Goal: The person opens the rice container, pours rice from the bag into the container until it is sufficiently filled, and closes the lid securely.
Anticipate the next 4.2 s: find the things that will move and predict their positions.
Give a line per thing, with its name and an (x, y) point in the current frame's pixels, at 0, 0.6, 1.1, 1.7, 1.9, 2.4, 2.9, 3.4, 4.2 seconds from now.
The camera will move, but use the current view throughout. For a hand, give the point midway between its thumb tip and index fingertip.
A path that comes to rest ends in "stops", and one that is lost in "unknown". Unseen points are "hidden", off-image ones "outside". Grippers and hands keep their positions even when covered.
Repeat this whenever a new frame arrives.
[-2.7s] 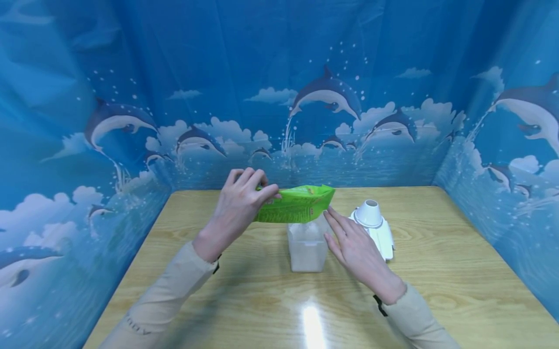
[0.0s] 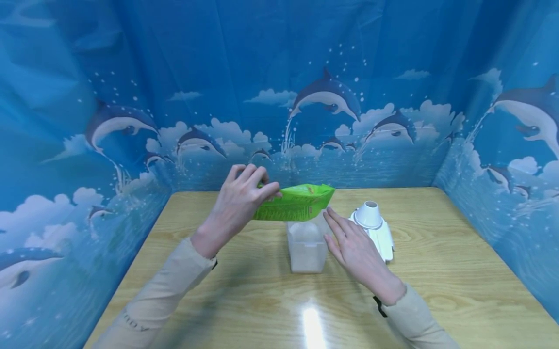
green rice bag: (290, 204) (290, 204) (290, 204) (290, 206) (290, 206) (290, 205) (297, 201) (292, 202) (278, 203)
left hand: (275, 194) (276, 194) (276, 196) (276, 195) (276, 196) (278, 195) (285, 194) (282, 194) (262, 192)

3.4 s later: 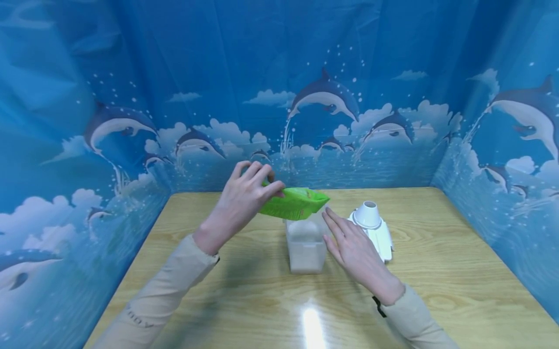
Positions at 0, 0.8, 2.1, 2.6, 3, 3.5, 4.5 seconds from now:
green rice bag: (291, 203) (277, 204) (247, 209) (239, 229) (237, 235) stops
left hand: (280, 194) (261, 193) (229, 216) (221, 233) (220, 237) (217, 225) (290, 216)

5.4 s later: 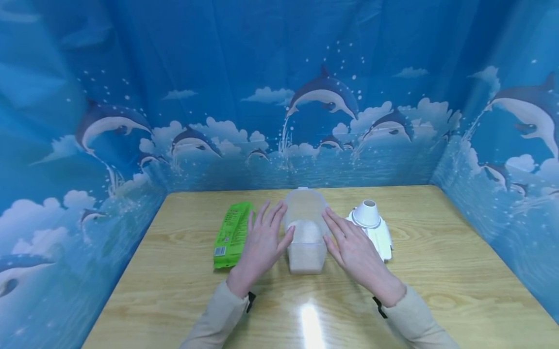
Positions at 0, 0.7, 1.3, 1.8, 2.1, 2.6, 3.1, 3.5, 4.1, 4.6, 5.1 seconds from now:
white lid with measuring cup: (371, 229) (371, 229) (363, 229) (365, 230) (364, 228) (360, 220) (362, 209) (351, 201) (314, 206) (304, 207) (301, 214)
right hand: (323, 226) (323, 225) (365, 222) (373, 235) (375, 233) (373, 223) (376, 216) (368, 206) (331, 211) (316, 212) (309, 216)

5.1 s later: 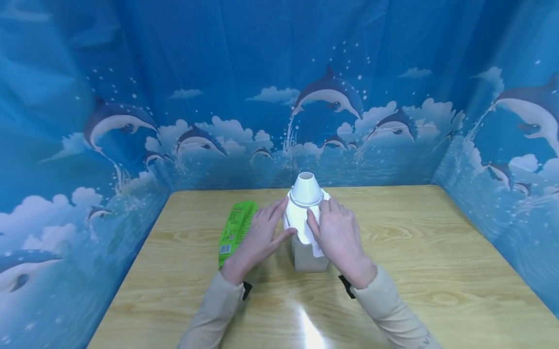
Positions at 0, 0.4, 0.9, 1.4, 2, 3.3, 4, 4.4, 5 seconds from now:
right hand: (316, 214) (316, 212) (315, 214) (316, 217) (314, 219) (312, 224) stops

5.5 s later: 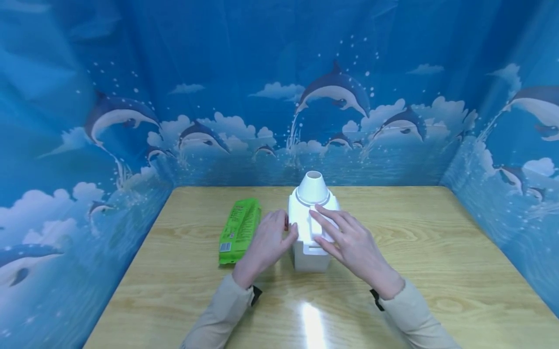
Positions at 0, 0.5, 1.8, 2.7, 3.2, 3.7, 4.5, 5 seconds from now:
left hand: (293, 227) (294, 226) (296, 215) stops
right hand: (312, 227) (313, 226) (314, 227) (325, 217) (337, 226) (338, 227) stops

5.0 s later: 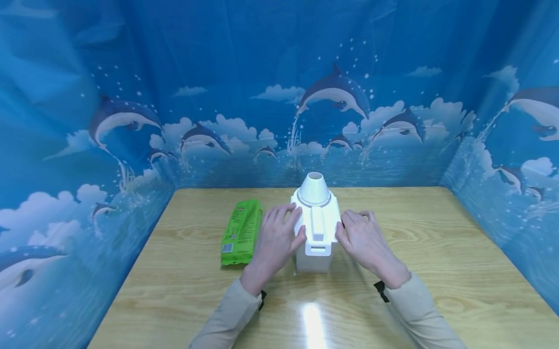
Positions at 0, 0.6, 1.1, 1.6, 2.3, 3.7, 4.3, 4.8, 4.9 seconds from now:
left hand: (302, 218) (302, 218) (303, 218) (298, 214) (296, 196) (297, 191) (295, 193) stops
right hand: (342, 229) (343, 229) (340, 230) (336, 222) (324, 236) (324, 235) (327, 234) stops

